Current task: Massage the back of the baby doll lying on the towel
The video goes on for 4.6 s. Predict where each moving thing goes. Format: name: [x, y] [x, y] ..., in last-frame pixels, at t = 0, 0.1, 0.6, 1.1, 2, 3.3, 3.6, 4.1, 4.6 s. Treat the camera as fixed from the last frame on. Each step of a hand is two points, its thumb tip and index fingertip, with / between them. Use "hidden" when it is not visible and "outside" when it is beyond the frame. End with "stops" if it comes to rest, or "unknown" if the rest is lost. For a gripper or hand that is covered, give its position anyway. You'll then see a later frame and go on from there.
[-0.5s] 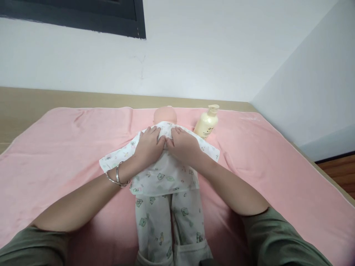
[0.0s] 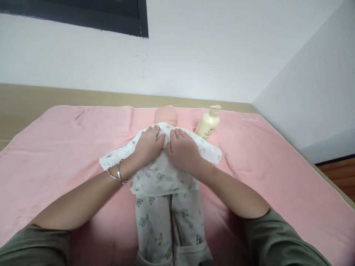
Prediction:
right hand: [168, 140]/[171, 131] [168, 141]/[170, 131] [169, 139]/[171, 129] [170, 132]/[169, 132] [167, 141]/[168, 134] [168, 139]/[169, 134] [167, 135]/[171, 125] [167, 136]/[173, 124] [178, 127]/[173, 119]

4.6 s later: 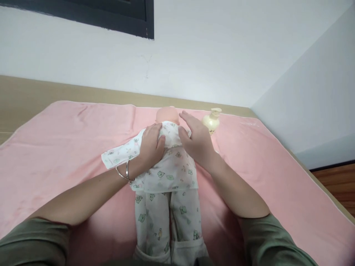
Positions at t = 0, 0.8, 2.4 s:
left hand: [163, 135]/[163, 125] [163, 134]/[163, 124] [201, 96]/[208, 97]
right hand: [181, 127]/[175, 119] [170, 136]/[166, 121] [208, 105]/[200, 105]

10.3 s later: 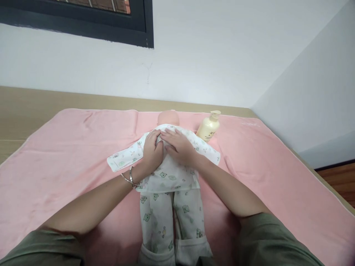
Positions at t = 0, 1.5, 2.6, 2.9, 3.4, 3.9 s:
left hand: [160, 142]/[164, 132] [164, 139]/[164, 129] [168, 144]/[167, 140] [164, 132]/[164, 138] [168, 141]/[168, 137] [166, 135]/[166, 133]
right hand: [167, 145]/[160, 135] [168, 149]/[174, 134] [172, 134]/[176, 130] [172, 143]/[173, 134] [173, 133]/[175, 133] [173, 133]/[172, 131]

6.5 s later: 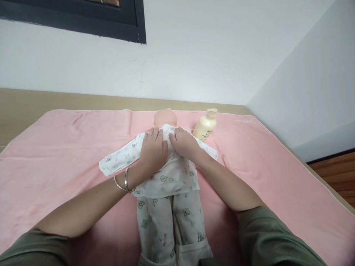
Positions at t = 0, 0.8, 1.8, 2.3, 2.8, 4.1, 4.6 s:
left hand: [164, 140]/[165, 134] [165, 142]/[164, 131] [163, 140]/[163, 131] [161, 134]/[162, 135] [160, 137]/[163, 137] [162, 136]/[161, 130] [165, 142]/[163, 131]
right hand: [171, 133]/[173, 133] [171, 132]/[171, 127] [168, 133]/[171, 127] [168, 140]/[170, 132] [168, 138]/[173, 128] [170, 132]/[174, 124] [170, 129]/[173, 125]

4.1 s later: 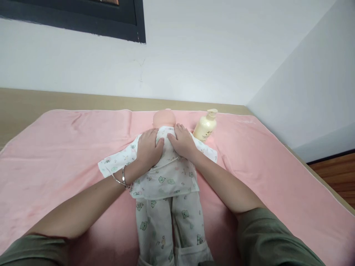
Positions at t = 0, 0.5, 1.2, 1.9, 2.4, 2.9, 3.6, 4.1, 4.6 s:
left hand: [161, 137]/[161, 131] [164, 143]/[162, 132] [167, 147]/[164, 135] [168, 150]/[167, 136] [157, 135]/[160, 130] [155, 137]/[156, 131] [155, 139]/[158, 132] [162, 116]/[173, 116] [195, 99]/[213, 102]
right hand: [169, 132]/[173, 124] [170, 130]/[173, 126] [171, 130]/[173, 126] [171, 129]/[174, 127] [162, 146]/[162, 133] [162, 145]/[159, 132] [164, 143]/[161, 127] [198, 113]/[198, 94] [199, 108]/[204, 100]

